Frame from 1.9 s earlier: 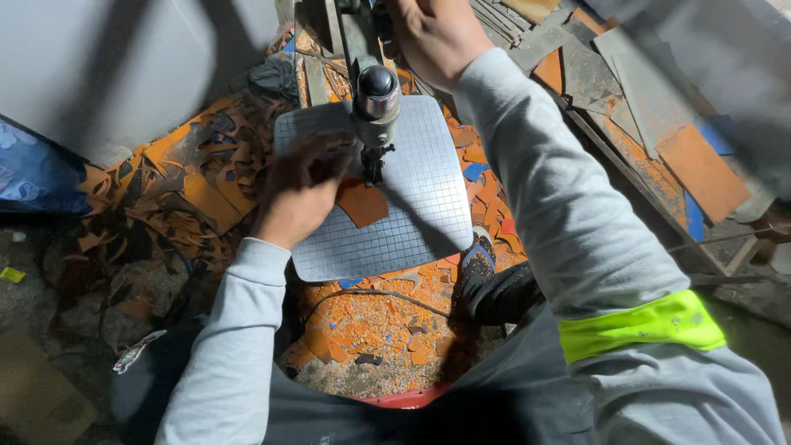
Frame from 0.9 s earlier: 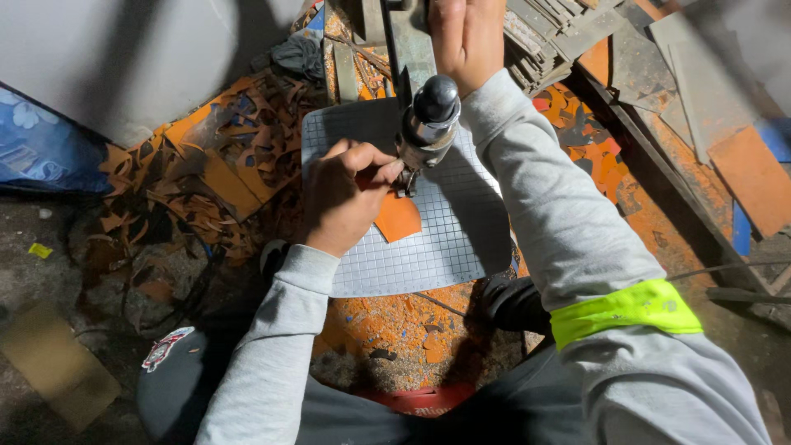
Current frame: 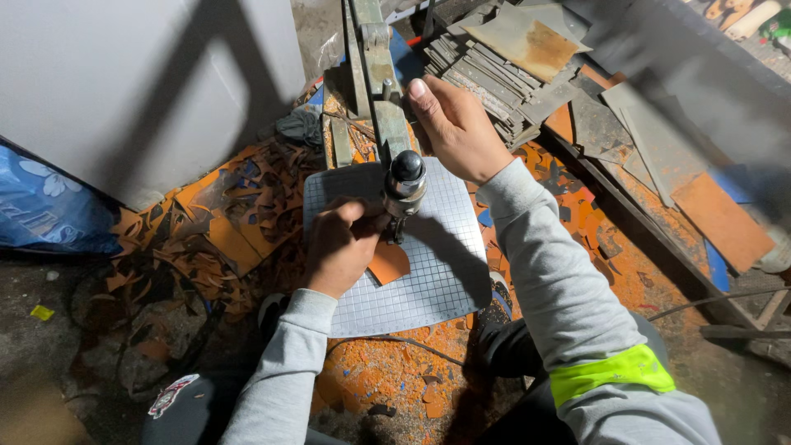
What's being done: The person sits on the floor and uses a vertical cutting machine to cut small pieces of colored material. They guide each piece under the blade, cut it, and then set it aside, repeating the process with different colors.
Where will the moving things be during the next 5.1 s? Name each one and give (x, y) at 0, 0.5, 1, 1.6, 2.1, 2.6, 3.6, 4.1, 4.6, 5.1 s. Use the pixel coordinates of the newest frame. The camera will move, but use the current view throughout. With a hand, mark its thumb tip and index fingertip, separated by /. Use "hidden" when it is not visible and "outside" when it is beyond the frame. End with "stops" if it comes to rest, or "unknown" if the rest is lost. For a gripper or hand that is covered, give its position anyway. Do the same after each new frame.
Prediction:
curved orange piece: (388, 262) (388, 262) (393, 272) (424, 236) (418, 237) (415, 237) (413, 224) (422, 237) stops
right hand: (415, 88)/(414, 114) (422, 227)/(435, 212) (408, 298)/(420, 257) (422, 260)/(431, 230) (406, 264)/(418, 231) (405, 264)/(416, 235) (400, 255)/(403, 239) (429, 101)/(426, 120) (413, 97)/(407, 87) (412, 172)/(409, 161)

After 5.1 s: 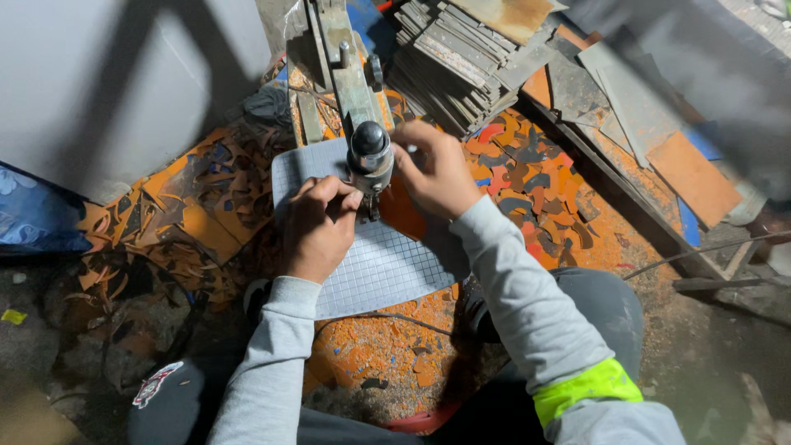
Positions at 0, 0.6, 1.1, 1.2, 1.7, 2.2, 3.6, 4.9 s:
curved orange piece: (402, 213) (402, 213) (398, 206) (395, 199) (393, 195) (393, 209) (401, 219) (393, 201)
left hand: (353, 197)/(347, 197) (356, 199)/(348, 202) (358, 197)/(347, 200) (359, 197)/(346, 200) (360, 197)/(348, 197) (359, 196)/(348, 197) (357, 202)/(350, 200) (329, 191)/(324, 181)
right hand: (387, 148)/(384, 137) (373, 171)/(363, 162) (406, 215)/(412, 191) (391, 232)/(396, 205) (381, 230)/(385, 210) (400, 198)/(400, 185) (394, 44)/(395, 90) (399, 213)/(394, 176)

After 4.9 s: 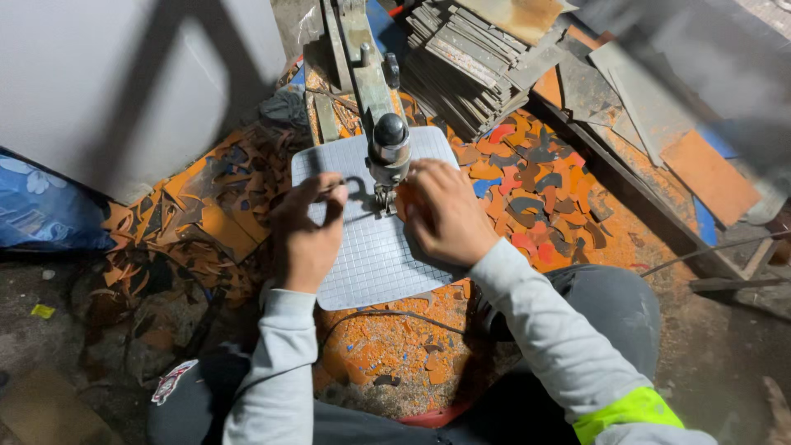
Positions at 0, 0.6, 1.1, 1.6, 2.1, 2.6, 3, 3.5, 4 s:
curved orange piece: (405, 198) (408, 211) (474, 226) (476, 228) (437, 235) (407, 275) (378, 238) (387, 245) (390, 240)
left hand: (343, 188)/(338, 179) (312, 217)/(306, 208) (353, 244)/(360, 247) (365, 271)/(363, 278) (427, 360)/(417, 356) (391, 277)/(381, 238) (368, 273)/(361, 243) (374, 280)/(371, 257) (376, 275)/(372, 251)
right hand: (412, 210)/(407, 173) (406, 236)/(402, 192) (465, 215)/(469, 181) (472, 206)/(462, 188) (467, 206)/(469, 207) (418, 268)/(418, 233) (421, 256)/(426, 230) (403, 270)/(411, 220) (402, 265)/(411, 216)

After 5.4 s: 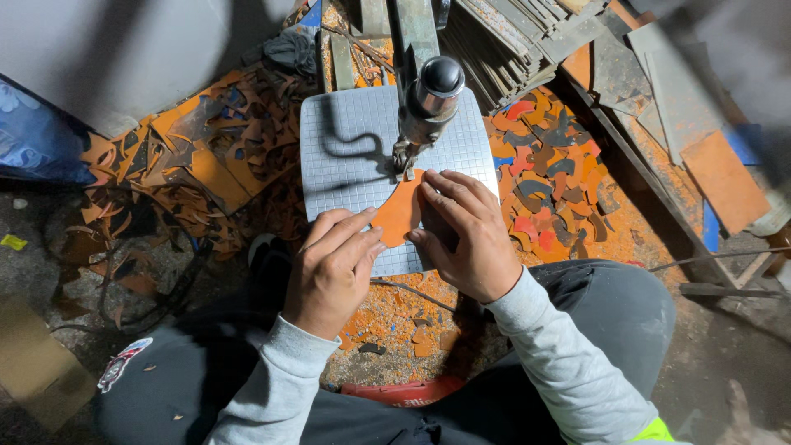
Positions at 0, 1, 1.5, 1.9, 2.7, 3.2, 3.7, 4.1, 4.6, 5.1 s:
curved orange piece: (398, 211) (400, 206) (402, 206) (402, 205) (403, 203) (401, 202) (402, 200) (403, 197) (404, 193) (404, 190)
left hand: (377, 248)/(378, 229) (382, 246)/(382, 229) (379, 238)/(378, 227) (382, 238)/(381, 228) (385, 237)/(385, 226) (385, 237)/(385, 224) (389, 236)/(387, 226) (392, 233)/(390, 222) (393, 234)/(394, 219) (393, 237)/(394, 216)
right hand: (412, 236)/(424, 186) (403, 243)/(423, 201) (406, 244)/(423, 202) (408, 243)/(424, 199) (414, 238)/(420, 192) stops

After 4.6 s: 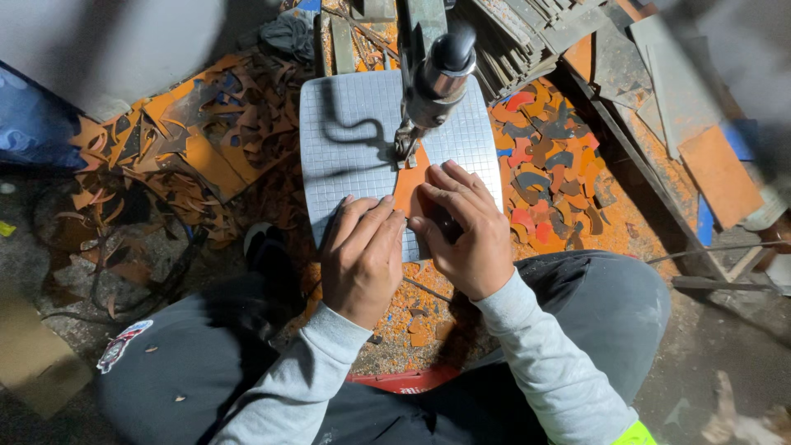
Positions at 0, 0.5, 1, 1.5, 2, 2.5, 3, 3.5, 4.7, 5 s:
curved orange piece: (412, 183) (412, 180) (412, 178) (412, 175) (412, 171) (415, 169) (416, 164) (416, 161) (416, 150) (414, 145)
left hand: (399, 224)/(400, 209) (399, 227)/(400, 206) (401, 224)/(402, 201) (401, 227)/(402, 201) (400, 225)/(405, 198) (377, 179)/(379, 156) (374, 165)/(383, 149) (370, 162)/(381, 143) (367, 160)/(377, 138) (368, 159)/(375, 141)
right hand: (416, 220)/(427, 185) (418, 217)/(425, 182) (419, 214)/(424, 180) (423, 209)/(426, 176) (423, 207)/(427, 177) (429, 203)/(432, 180) (428, 196)/(432, 174) (429, 191)/(433, 171) (433, 178)/(435, 158) (433, 173)/(434, 155)

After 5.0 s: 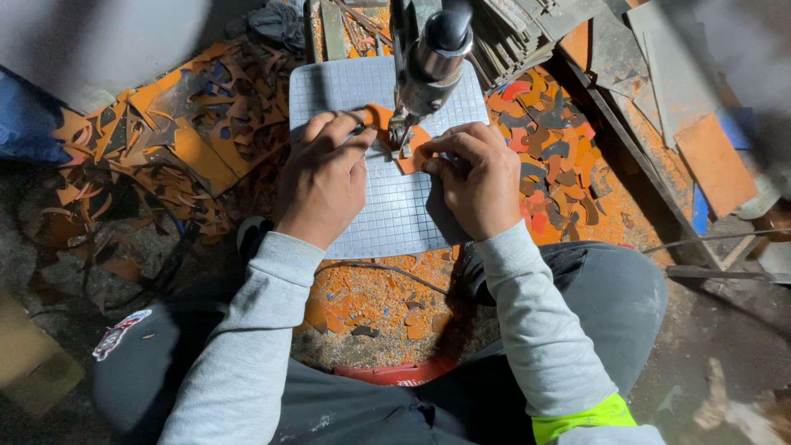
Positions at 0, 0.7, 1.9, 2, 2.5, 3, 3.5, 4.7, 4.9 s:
curved orange piece: (408, 137) (396, 128) (384, 118) (382, 115) (377, 105) (464, 103) hidden hidden hidden
left hand: (362, 152)/(369, 133) (357, 154)/(367, 131) (352, 149)/(360, 128) (351, 149)/(359, 128) (352, 147)/(357, 126) (203, 147)/(200, 144) (348, 299)/(327, 302) (348, 276)/(329, 289) (368, 305)/(351, 295)
right hand: (428, 165)/(428, 147) (432, 157)/(431, 141) (429, 143)/(432, 131) (426, 141)/(431, 128) (426, 128)/(428, 114) (472, 120)/(495, 102) (500, 202)/(498, 211) (353, 275)/(352, 259) (391, 312)/(394, 291)

